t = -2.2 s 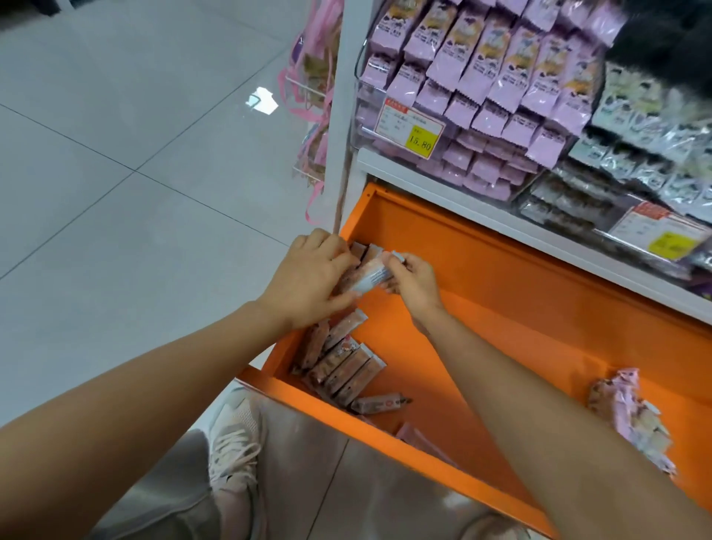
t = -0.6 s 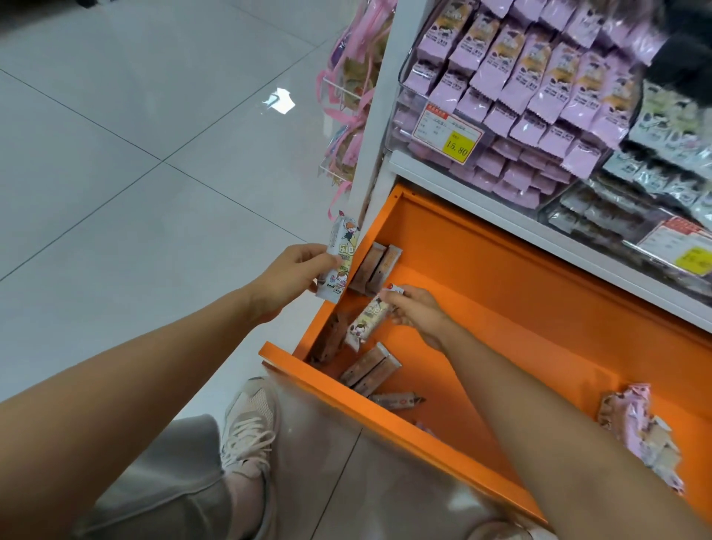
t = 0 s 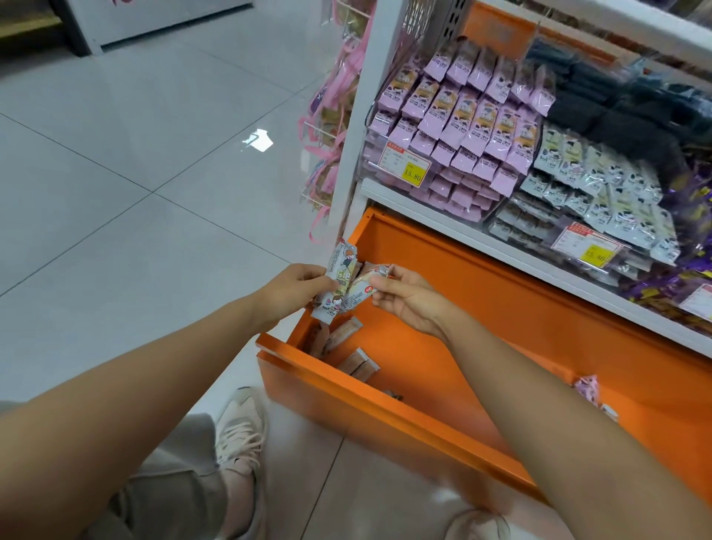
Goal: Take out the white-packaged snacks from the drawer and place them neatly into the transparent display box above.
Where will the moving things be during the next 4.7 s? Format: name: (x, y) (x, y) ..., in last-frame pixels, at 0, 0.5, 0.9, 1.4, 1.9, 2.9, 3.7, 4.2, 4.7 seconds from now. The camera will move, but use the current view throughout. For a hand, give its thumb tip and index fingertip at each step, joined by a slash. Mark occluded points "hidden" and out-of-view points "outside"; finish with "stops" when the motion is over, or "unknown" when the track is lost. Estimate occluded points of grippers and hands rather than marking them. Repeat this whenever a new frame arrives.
white snack packet: (336, 281) (346, 278) (361, 282) (375, 285) (386, 282) (543, 249) (616, 177) (618, 183) (618, 183)
white snack packet: (365, 287) (375, 281) (388, 279) (402, 283) (414, 283) (581, 251) (646, 179) (647, 194) (647, 194)
left hand: (338, 280)/(345, 283) (350, 278)/(356, 279) (364, 286)/(365, 284) (384, 288)/(383, 288) (397, 287)/(395, 285) (588, 255)/(547, 255) (554, 197)/(580, 166) (542, 196)/(557, 179) (366, 298)/(367, 278)
right hand: (369, 280)/(368, 275) (374, 254)/(366, 266) (381, 265)/(376, 256) (409, 275)/(404, 261) (410, 285)/(417, 265) (550, 284)/(585, 249) (610, 174)/(635, 180) (618, 178)/(640, 170) (411, 296)/(412, 294)

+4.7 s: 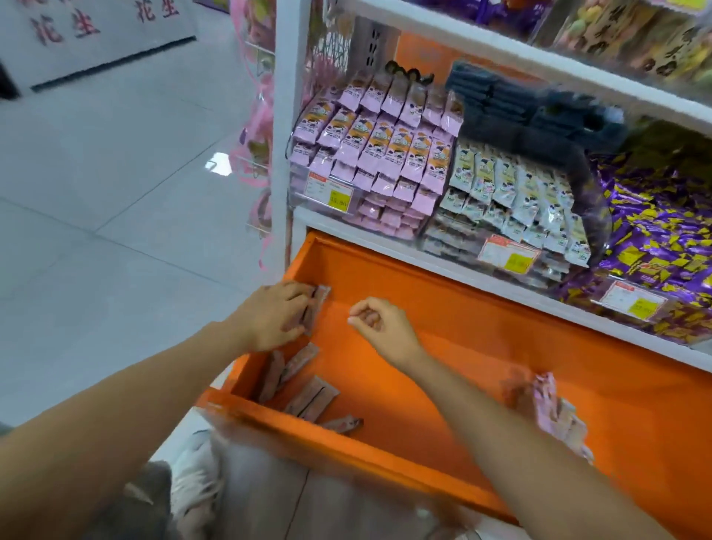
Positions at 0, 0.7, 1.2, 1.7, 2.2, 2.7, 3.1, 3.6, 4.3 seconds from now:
pair of white snack packets: (310, 400) (307, 403) (324, 342) (344, 307) (406, 294) (538, 259) (618, 228) (575, 210) (580, 214)
left hand: (303, 328)/(308, 306) (282, 335)/(295, 308) (313, 347)/(314, 317) (351, 318)/(348, 316) (421, 295)/(419, 292) (549, 262)/(539, 276) (551, 228)/(547, 211) (526, 233)/(548, 196) (502, 240)/(507, 230)
right hand: (349, 320)/(352, 318) (326, 397)/(314, 380) (332, 344)/(334, 322) (366, 301)/(375, 289) (383, 327)/(420, 278) (523, 278)/(543, 254) (613, 238)/(640, 229) (573, 211)/(596, 208) (566, 229)/(568, 217)

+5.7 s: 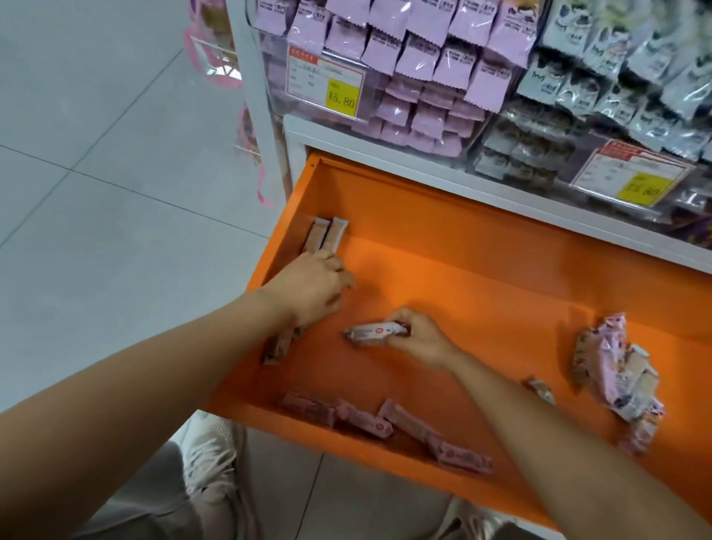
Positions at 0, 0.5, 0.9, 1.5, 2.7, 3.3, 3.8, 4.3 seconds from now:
white snack packet: (375, 331) (414, 318) (426, 314) (460, 310) (505, 316) (488, 304) (631, 205) outside
white snack packet: hidden (329, 293) (376, 302) (430, 315) (460, 323) (448, 316) (579, 210) outside
left hand: (345, 293)/(355, 279) (329, 320)/(334, 292) (387, 306)/(373, 292) (444, 310)/(438, 302) (480, 308)/(476, 291) (479, 282)/(462, 274) (637, 150)/(534, 161) (531, 42)/(528, 11)
right hand: (386, 340)/(386, 328) (415, 312)/(420, 319) (433, 299)/(429, 306) (444, 295)/(455, 279) (488, 305)/(492, 288) (464, 363)/(495, 290) (588, 248)/(649, 180) outside

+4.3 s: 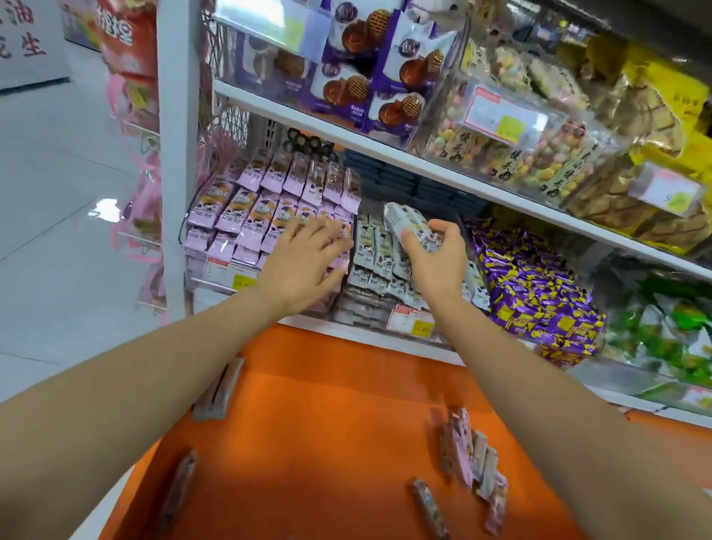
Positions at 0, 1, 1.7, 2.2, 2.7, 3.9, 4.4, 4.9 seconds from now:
white snack packet: (419, 228) (379, 210) stops
white snack packet: (402, 228) (365, 208) stops
pink snack packet: hidden hidden hidden (462, 442) (439, 443) (386, 446) (382, 429) (353, 407)
pink snack packet: hidden hidden hidden hidden (455, 427) (442, 429) (424, 409) (373, 396)
left hand: (343, 267)/(344, 246) (329, 273)/(340, 249) (374, 397)/(383, 391) (375, 468)/(383, 442) (378, 466)/(377, 448) (398, 428)/(396, 431) (382, 420)/(386, 417) (357, 394)/(351, 393)
right hand: (407, 228)/(429, 222) (371, 210)/(381, 210) (430, 362)/(429, 372) (452, 431)/(459, 436) (439, 445)/(443, 438) (443, 447)/(453, 435) (425, 425)/(421, 420) (379, 432)/(379, 399)

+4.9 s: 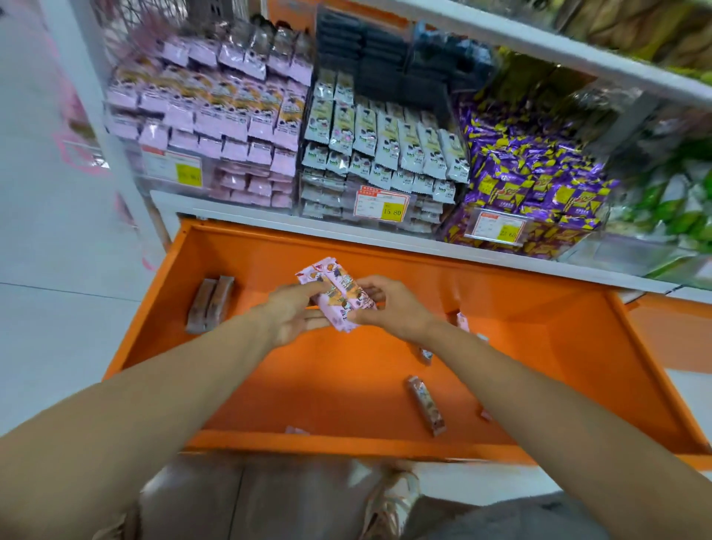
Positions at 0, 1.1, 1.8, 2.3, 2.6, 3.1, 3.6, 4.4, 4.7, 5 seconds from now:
pink snack packet: (326, 298) (320, 238) (365, 127) (309, 80) (269, 94) (236, 93) (253, 88) stops
pink snack packet: (346, 286) (345, 232) (390, 123) (336, 78) (293, 92) (262, 88) (281, 90) (282, 96) stops
left hand: (330, 286)/(328, 289) (315, 213)/(323, 231) (287, 166)/(295, 118) (218, 139)/(221, 87) (215, 142)/(225, 94) (172, 129)/(186, 111) (219, 134)/(229, 84) (217, 126)/(230, 96) (188, 239)/(205, 231) (175, 328)/(184, 301)
right hand: (351, 319)/(354, 290) (330, 256)/(351, 221) (371, 133)/(402, 117) (317, 88)/(346, 72) (263, 92)/(297, 84) (221, 86)/(259, 78) (233, 71)/(277, 84) (284, 105)/(277, 85) (244, 210)/(243, 208) (234, 350)/(236, 341)

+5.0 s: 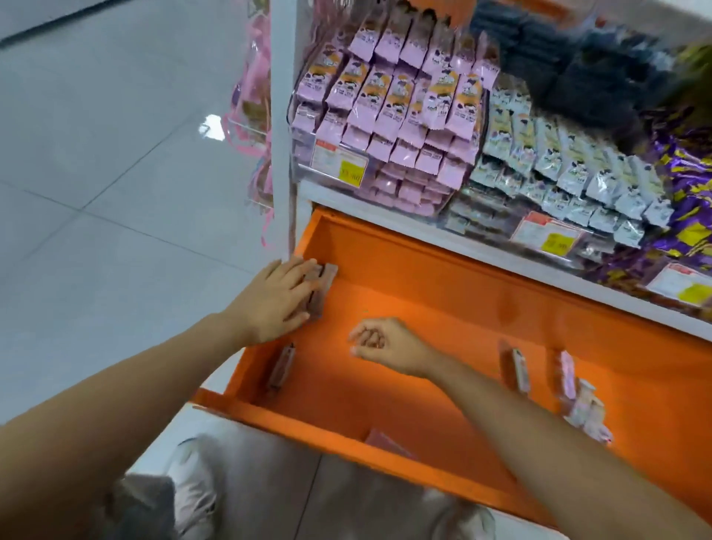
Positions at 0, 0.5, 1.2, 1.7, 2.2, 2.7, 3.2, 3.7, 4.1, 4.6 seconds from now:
pink snack packet: hidden (354, 450) (353, 375) (347, 318) (350, 233) (363, 41) (355, 24) (334, 22) (334, 22) hidden
left hand: (304, 319)/(308, 291) (303, 316)/(309, 286) (305, 321)/(307, 305) (343, 319)/(345, 330) (355, 240)/(355, 257) (313, 122)/(313, 55) (289, 138)/(311, 80) (292, 139)/(307, 103) (309, 260)/(310, 246) (292, 301)/(305, 267)
right hand: (350, 351)/(350, 341) (348, 449)/(346, 430) (363, 389)/(362, 372) (367, 321)/(359, 289) (350, 268)/(363, 241) (356, 52)/(374, 35) (341, 10)/(356, 16) (334, 29)/(328, 31) (333, 187)/(325, 190) (307, 333)/(307, 316)

